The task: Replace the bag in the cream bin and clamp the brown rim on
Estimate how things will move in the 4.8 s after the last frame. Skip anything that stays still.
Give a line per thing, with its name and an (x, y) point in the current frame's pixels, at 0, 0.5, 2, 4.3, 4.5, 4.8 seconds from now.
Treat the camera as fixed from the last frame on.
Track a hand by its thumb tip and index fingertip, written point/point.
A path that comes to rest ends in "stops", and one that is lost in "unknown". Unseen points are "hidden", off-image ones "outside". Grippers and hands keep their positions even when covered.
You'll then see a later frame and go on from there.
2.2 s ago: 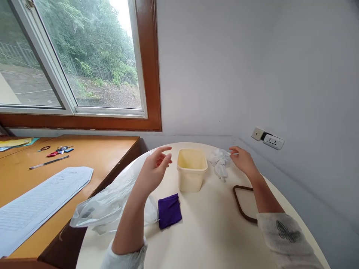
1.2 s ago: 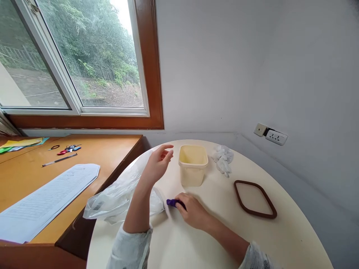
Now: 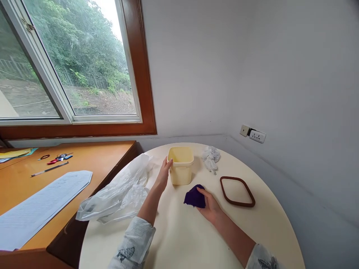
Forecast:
cream plastic bin: (181, 165) (184, 166) (185, 186) (193, 196) (192, 195) (191, 194)
purple cloth: (195, 197) (205, 181) (200, 160) (182, 190) (188, 196) (191, 200)
left hand: (172, 158)/(172, 153) (176, 167)/(174, 156) (180, 207)/(168, 171) (184, 210)/(175, 177) (185, 212)/(173, 175) (182, 211)/(172, 173)
right hand: (197, 187)/(197, 189) (207, 175)/(206, 172) (208, 157)/(205, 155) (187, 206)/(186, 206) (202, 212)/(200, 216) (202, 215)/(191, 209)

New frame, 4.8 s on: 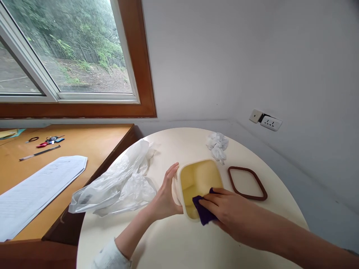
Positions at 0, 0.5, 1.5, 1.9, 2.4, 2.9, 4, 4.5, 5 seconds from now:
cream plastic bin: (199, 188) (196, 173) (193, 183) (193, 184) (195, 172) (189, 175) (194, 182) (191, 179) (185, 171)
purple cloth: (206, 208) (187, 186) (198, 195) (202, 198) (191, 189) (184, 195) (183, 181) (194, 203) (195, 187)
left hand: (190, 210)/(177, 166) (186, 190)/(174, 168) (181, 190)/(181, 171) (183, 191)/(181, 167) (180, 188)/(172, 164) (183, 189)/(168, 166) (185, 193)/(177, 169) (186, 196)/(174, 164) (183, 193)/(164, 158)
right hand: (215, 219)/(201, 209) (185, 192)/(179, 186) (187, 197)/(181, 201) (211, 206)/(193, 193) (196, 194)/(188, 188) (184, 201)/(182, 205) (185, 186)/(182, 189) (206, 203)/(190, 214) (204, 186)/(191, 186)

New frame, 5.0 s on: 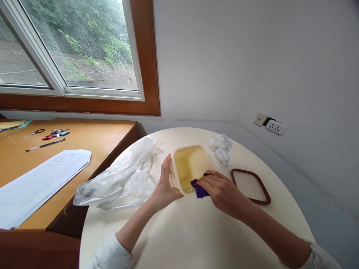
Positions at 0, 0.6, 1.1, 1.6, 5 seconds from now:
cream plastic bin: (191, 170) (195, 169) (200, 178) (202, 180) (185, 162)
purple cloth: (200, 187) (187, 193) hidden hidden (230, 194)
left hand: (187, 191)/(170, 155) (188, 186)/(173, 163) (187, 192)/(186, 169) (189, 192)/(186, 167) (193, 178)/(166, 157)
right hand: (209, 186)/(196, 185) (190, 199)/(181, 185) (189, 195)/(187, 197) unknown

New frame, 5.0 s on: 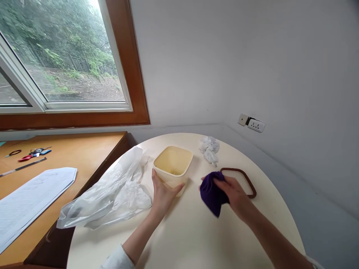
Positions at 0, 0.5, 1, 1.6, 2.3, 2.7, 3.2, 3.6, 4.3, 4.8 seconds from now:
cream plastic bin: (173, 168) (174, 157) stops
purple cloth: (213, 192) (224, 186) (216, 206) (178, 226) (186, 192) (168, 200) (172, 225) (187, 243) (183, 187) (196, 201)
brown square rim: (238, 183) (238, 183) (230, 200) (186, 207) (183, 214) (179, 213) (180, 214) (182, 212) (185, 213) (185, 214)
left hand: (182, 183)/(155, 165) (181, 169)/(158, 157) (174, 198)/(169, 185) (173, 190)/(178, 183) (173, 189)/(180, 188) (162, 185)/(176, 188) (170, 194)/(176, 186) (171, 197)/(176, 186) (172, 201)/(175, 190) (173, 201)/(174, 187)
right hand: (214, 178)/(206, 185) (226, 190)/(223, 189) (218, 210)/(209, 199) (182, 235)/(166, 219) (185, 194)/(180, 185) (165, 203)/(158, 191) (172, 234)/(157, 219) (189, 254)/(175, 252) (184, 191)/(176, 182) (196, 201)/(187, 196)

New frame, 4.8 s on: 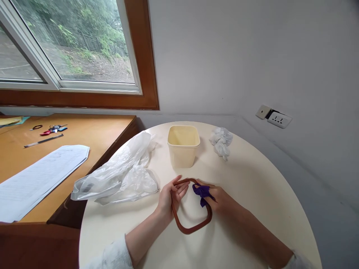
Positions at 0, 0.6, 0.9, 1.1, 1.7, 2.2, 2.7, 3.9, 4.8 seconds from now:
purple cloth: (203, 193) (217, 213) (209, 179) (200, 189) (209, 201) (200, 197) (202, 196) (193, 221) (247, 181)
brown square rim: (191, 205) (190, 202) (194, 202) (191, 203) (190, 209) (185, 212) (185, 198) (187, 190) (195, 199)
left hand: (179, 190)/(180, 176) (177, 190)/(179, 175) (178, 190)/(181, 175) (176, 190)/(177, 172) (178, 179)/(180, 175) (183, 176)/(180, 186) (172, 173)/(169, 184) (172, 174)/(175, 178) (182, 177)/(182, 186)
right hand: (203, 194)/(194, 187) (216, 202)/(206, 194) (209, 181)/(203, 174) (201, 192)/(195, 191) (211, 204)/(214, 209) (203, 200)/(204, 203) (202, 199)/(201, 202) (189, 219)/(186, 229) (239, 175)/(235, 168)

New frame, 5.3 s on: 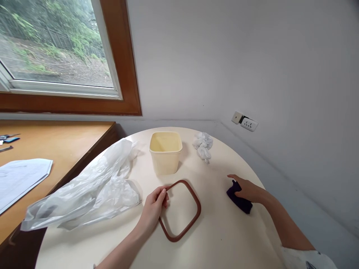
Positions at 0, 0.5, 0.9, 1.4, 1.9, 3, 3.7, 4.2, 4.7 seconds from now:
brown square rim: (179, 211) (179, 210) (185, 210) (220, 194) (223, 203) (238, 196) stops
large translucent plastic bag: (91, 191) (91, 191) (91, 191) (91, 191) (91, 191) (99, 194) (99, 207) (104, 249) (100, 196)
left hand: (167, 188)/(171, 188) (166, 188)/(172, 187) (169, 190)/(176, 187) (176, 195)/(180, 195) (176, 198)/(178, 200) (118, 189)/(106, 170) (95, 211)/(119, 176) unknown
right hand: (239, 194)/(228, 176) (231, 192)/(220, 175) (202, 197)/(198, 189) (231, 185)/(226, 183) (222, 200)/(218, 184) (218, 198)/(214, 188) (166, 215)/(157, 189) (120, 240)/(112, 235) (156, 230)/(144, 235)

